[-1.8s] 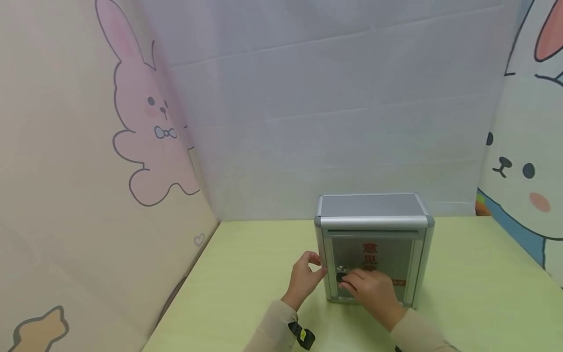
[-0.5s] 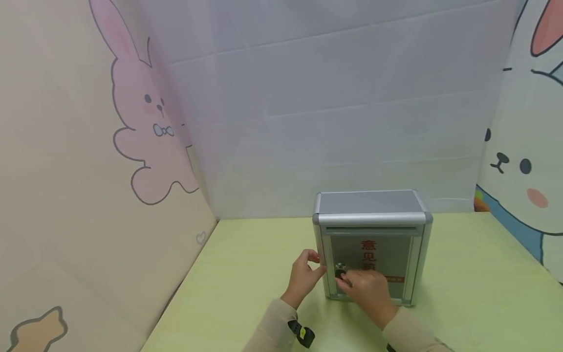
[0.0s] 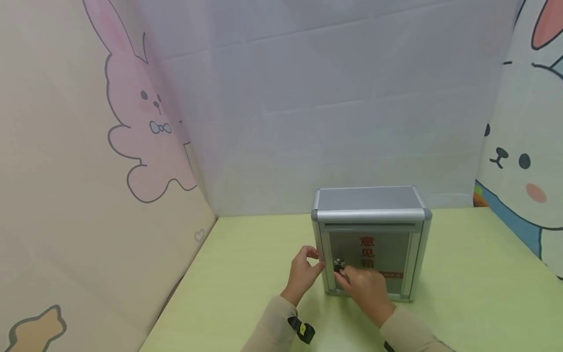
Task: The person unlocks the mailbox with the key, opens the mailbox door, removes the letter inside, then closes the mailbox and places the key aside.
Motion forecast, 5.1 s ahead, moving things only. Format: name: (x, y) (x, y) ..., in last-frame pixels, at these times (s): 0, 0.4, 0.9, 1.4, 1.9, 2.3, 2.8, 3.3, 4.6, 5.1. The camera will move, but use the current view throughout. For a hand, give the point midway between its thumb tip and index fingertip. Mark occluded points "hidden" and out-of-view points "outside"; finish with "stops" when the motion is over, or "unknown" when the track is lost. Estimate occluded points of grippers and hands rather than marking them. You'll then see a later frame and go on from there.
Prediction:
black-headed keys: (339, 267) (339, 266) (338, 265) (339, 265) (339, 265) (339, 266) (340, 271) (341, 274) (345, 282) (346, 284)
right hand: (342, 281) (341, 280) (341, 280) (343, 278) (343, 280) (343, 280) (345, 285) (346, 287) (351, 296) (351, 297)

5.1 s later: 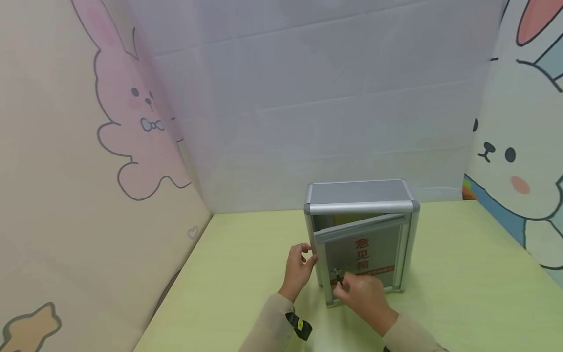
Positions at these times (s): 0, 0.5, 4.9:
black-headed keys: (339, 277) (341, 280) (346, 288)
left hand: (314, 253) (314, 253) (344, 261)
right hand: (344, 290) (346, 292) (352, 300)

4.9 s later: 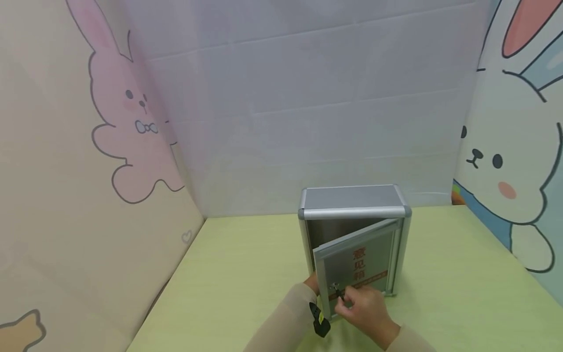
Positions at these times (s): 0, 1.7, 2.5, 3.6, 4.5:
yellow-brown envelope: hidden hidden (302, 280) (287, 281) (284, 286)

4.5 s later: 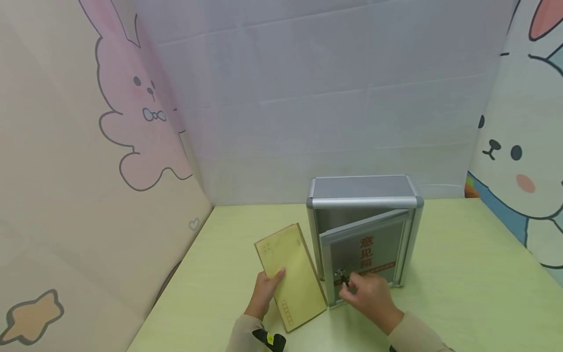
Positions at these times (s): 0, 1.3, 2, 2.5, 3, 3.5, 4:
yellow-brown envelope: (290, 277) (294, 290) (298, 294) (299, 295) stops
left hand: (284, 269) (283, 275) (284, 277) (285, 280) (285, 283) (280, 294) (275, 299)

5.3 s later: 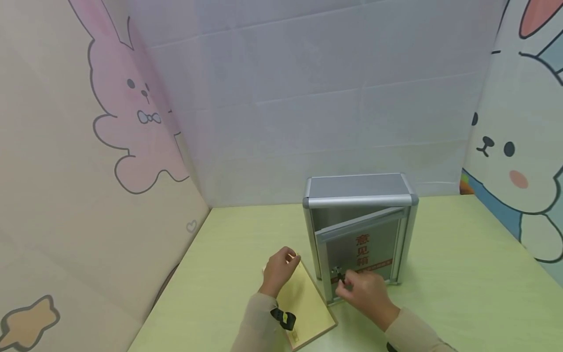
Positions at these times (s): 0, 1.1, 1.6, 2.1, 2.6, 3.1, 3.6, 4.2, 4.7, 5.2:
black-headed keys: (340, 275) (336, 269) (332, 260) (331, 258) (330, 255) stops
left hand: (296, 258) (312, 253) stops
right hand: (347, 286) (342, 279) (337, 272) (336, 270) (334, 267) (334, 265) (334, 263) (333, 258) stops

